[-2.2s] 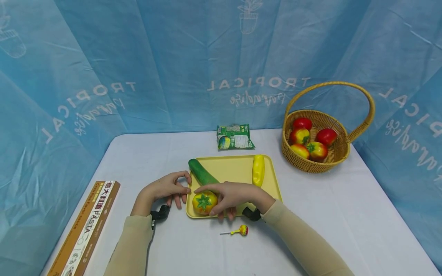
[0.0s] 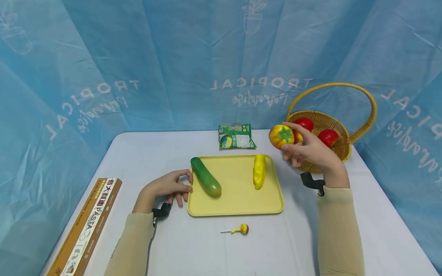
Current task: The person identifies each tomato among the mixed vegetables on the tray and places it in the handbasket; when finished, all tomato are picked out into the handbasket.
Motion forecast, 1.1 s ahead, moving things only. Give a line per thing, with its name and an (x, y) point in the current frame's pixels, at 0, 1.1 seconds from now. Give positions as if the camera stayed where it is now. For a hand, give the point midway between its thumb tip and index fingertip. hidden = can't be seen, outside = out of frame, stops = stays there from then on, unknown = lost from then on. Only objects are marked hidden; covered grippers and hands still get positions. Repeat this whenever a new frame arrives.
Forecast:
large yellow-orange tomato: (282, 136) (323, 135)
right hand: (277, 135) (318, 131)

